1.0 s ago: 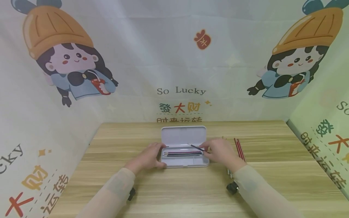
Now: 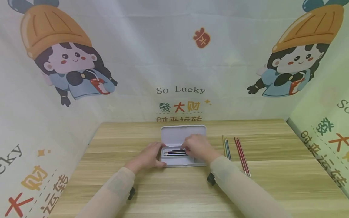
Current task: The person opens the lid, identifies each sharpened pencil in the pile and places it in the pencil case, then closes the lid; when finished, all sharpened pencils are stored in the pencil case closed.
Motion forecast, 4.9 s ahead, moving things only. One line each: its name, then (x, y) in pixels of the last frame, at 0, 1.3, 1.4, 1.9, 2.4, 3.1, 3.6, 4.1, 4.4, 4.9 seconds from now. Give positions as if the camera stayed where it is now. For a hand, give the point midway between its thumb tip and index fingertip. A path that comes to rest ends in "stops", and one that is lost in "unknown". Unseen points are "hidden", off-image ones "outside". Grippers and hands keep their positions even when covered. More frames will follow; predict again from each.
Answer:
silver pencil: (228, 151) (228, 151) (228, 151) (228, 151) (228, 151) (232, 157) (234, 157) (227, 151) (220, 149) (205, 151)
right hand: (179, 147) (190, 147) (194, 146) (213, 145) (220, 147) (221, 147) (222, 147) (217, 145) (211, 144) (198, 147)

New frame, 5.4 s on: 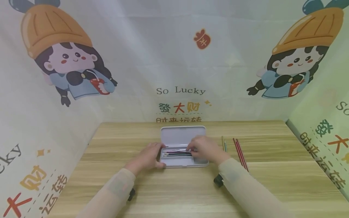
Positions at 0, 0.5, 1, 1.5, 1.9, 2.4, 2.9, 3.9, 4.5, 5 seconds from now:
silver pencil: (191, 151) (182, 153) stops
teal pencil: (225, 147) (225, 147) (225, 147) (225, 147) (225, 147) (225, 147) (229, 161) (233, 159) (219, 155) (218, 154)
right hand: (185, 149) (176, 149) (176, 150) (189, 149) (204, 147) (216, 147) (219, 150) (220, 149) (209, 147) (209, 148)

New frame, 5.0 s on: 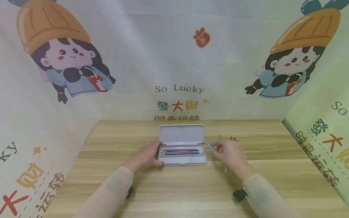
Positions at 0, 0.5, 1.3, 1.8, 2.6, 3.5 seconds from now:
teal pencil: (216, 152) (204, 150) (182, 150) stops
white hinged pencil case: (182, 146) (182, 146) (182, 146) (182, 146) (182, 147) (182, 154)
right hand: (207, 146) (196, 146) (177, 147) (178, 142) (195, 127) (197, 145)

